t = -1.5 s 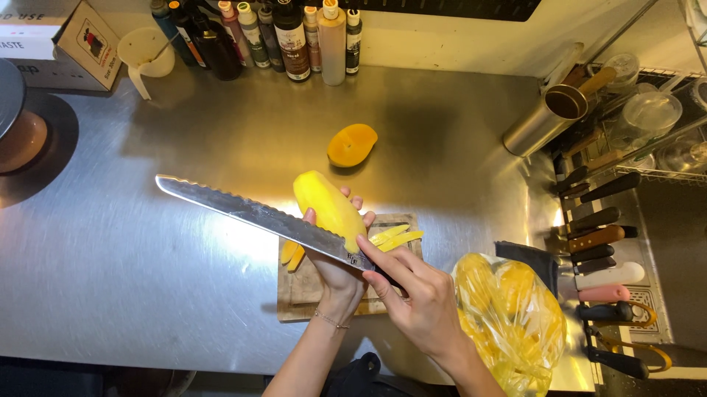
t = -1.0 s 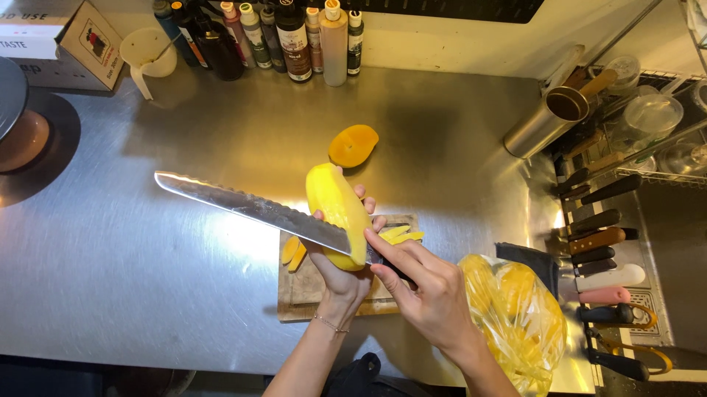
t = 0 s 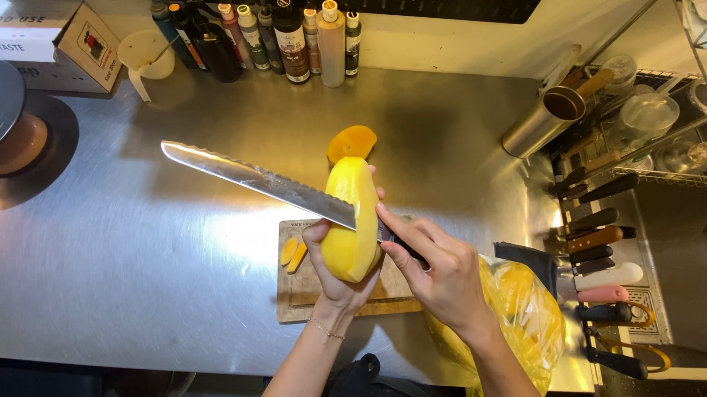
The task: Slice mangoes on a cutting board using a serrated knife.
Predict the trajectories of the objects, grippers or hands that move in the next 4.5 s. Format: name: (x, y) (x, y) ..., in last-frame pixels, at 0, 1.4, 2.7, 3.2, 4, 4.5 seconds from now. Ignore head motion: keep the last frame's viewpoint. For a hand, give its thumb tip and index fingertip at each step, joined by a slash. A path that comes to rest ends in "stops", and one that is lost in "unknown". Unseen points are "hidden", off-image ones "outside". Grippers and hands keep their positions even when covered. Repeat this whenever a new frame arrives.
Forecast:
serrated knife with black handle: (287, 192) (384, 122) (284, 215) (355, 139) (386, 211) (292, 222)
yellow mango half: (351, 218) (366, 243) (331, 203) (344, 226) (334, 212) (336, 202)
left hand: (323, 215)/(361, 173) (338, 234)/(390, 214) (303, 192)/(332, 177) (309, 202)/(347, 177) (300, 190)/(339, 179) (302, 189)/(338, 171)
right hand: (383, 246)/(380, 206) (441, 207)/(441, 177) (365, 267)/(361, 233) (423, 226)/(421, 190) (413, 252)/(410, 223) (371, 267)/(363, 231)

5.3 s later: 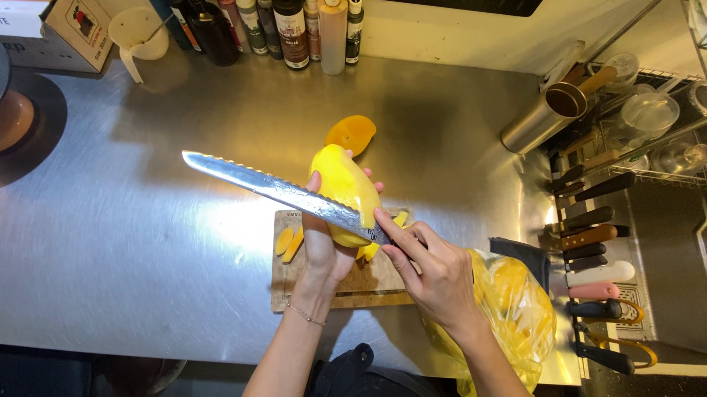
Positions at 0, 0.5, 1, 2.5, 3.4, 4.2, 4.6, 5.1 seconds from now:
serrated knife with black handle: (296, 197) (291, 197) (297, 192) (325, 150) (338, 163) (378, 166) (391, 187) (277, 217)
yellow mango half: (345, 195) (348, 197) (352, 202) (376, 234) (364, 247) (330, 239) (310, 208) (323, 205)
left hand: (311, 175)/(348, 156) (314, 175)/(355, 153) (321, 178)/(362, 157) (356, 199)/(412, 211) (362, 230)/(386, 230) (332, 219)/(356, 216) (282, 183)/(316, 176) (289, 191)/(317, 179)
right hand: (382, 247)/(378, 209) (386, 245)/(380, 207) (391, 241)/(385, 202) (420, 211)/(417, 172) (418, 233)/(413, 202) (421, 233)/(416, 216) (407, 238)/(413, 215) (353, 263)/(350, 229)

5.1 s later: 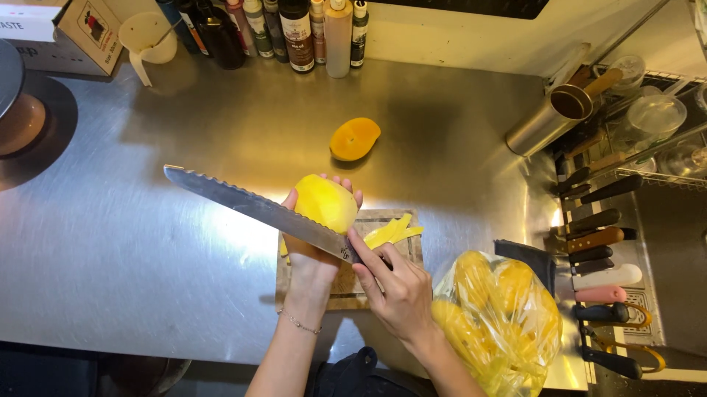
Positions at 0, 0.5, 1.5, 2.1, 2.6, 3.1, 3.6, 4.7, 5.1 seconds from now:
serrated knife with black handle: (279, 218) (277, 211) (278, 214) (277, 209) (275, 205) (274, 207) (283, 194) stops
yellow mango half: (325, 206) (327, 205) (329, 207) (330, 209) (331, 211) (333, 218) (337, 221) (341, 239) (329, 240)
left hand: (292, 193)/(319, 180) (293, 189)/(322, 171) (290, 182)/(333, 162) (290, 183)/(334, 162) (291, 184)/(337, 162) (301, 188)/(351, 169) (308, 189)/(356, 173) (314, 196)/(347, 160) (295, 201)/(348, 162)
right hand: (354, 264)/(352, 230) (361, 262)/(360, 229) (373, 261)/(364, 218) (374, 256)/(367, 215) (375, 253)/(367, 209) (379, 254)/(370, 212) (378, 246)/(374, 204) (389, 242)/(375, 201) (391, 243)/(379, 199)

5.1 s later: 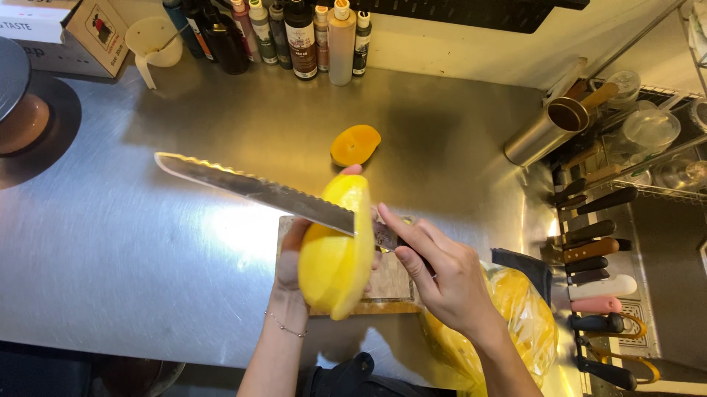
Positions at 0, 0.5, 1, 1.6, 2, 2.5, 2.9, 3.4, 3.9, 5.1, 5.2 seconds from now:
serrated knife with black handle: (287, 200) (290, 191) (301, 172) (368, 206) (288, 228) (274, 227) (277, 215) (282, 204) (290, 198) (279, 229) (279, 226)
yellow mango half: (334, 245) (332, 242) (353, 258) (305, 221) (318, 208) (334, 211) (336, 208) (338, 213) (336, 217) (338, 238) (340, 240)
left hand: (302, 205)/(354, 170) (303, 200)/(350, 166) (339, 215)/(379, 182) (285, 193)/(312, 167) (295, 186)/(319, 172) (313, 195)/(337, 182) (310, 187)/(330, 169) (310, 188)/(329, 166) (311, 189)/(335, 163) (336, 195)/(367, 187) (339, 197)/(369, 188)
right hand: (394, 250)/(384, 206) (393, 245)/(381, 204) (397, 235)/(394, 209) (406, 251)/(400, 239) (370, 270)/(375, 236) (352, 265)/(352, 232) (362, 262)/(364, 225) (368, 258)/(371, 217) (374, 254)/(373, 215) (367, 268)/(362, 220) (370, 266)/(364, 217)

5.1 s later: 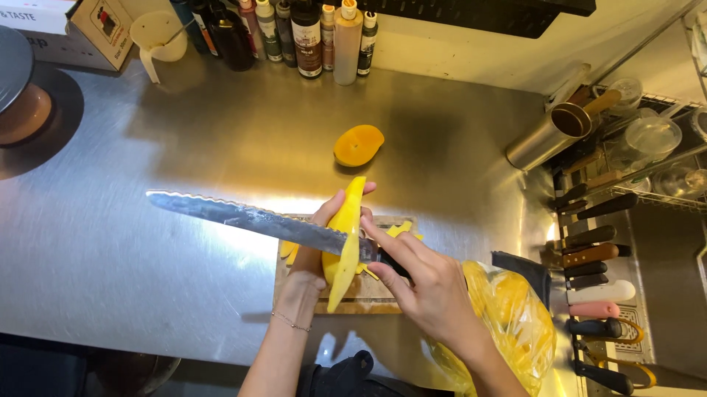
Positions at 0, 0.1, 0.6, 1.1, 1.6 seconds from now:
serrated knife with black handle: (282, 227) (281, 224) (298, 203) (365, 192) (414, 221)
yellow mango half: (340, 237) (342, 238) (350, 247) (324, 263) (325, 271)
left hand: (340, 193)/(371, 186) (342, 195)/(372, 187) (350, 201)/(379, 193) (322, 229)/(356, 233) (330, 271)/(336, 259)
right hand: (370, 268)/(365, 219) (373, 266)/(368, 216) (377, 253)/(377, 211) (402, 241)/(400, 219) (420, 267)/(428, 248)

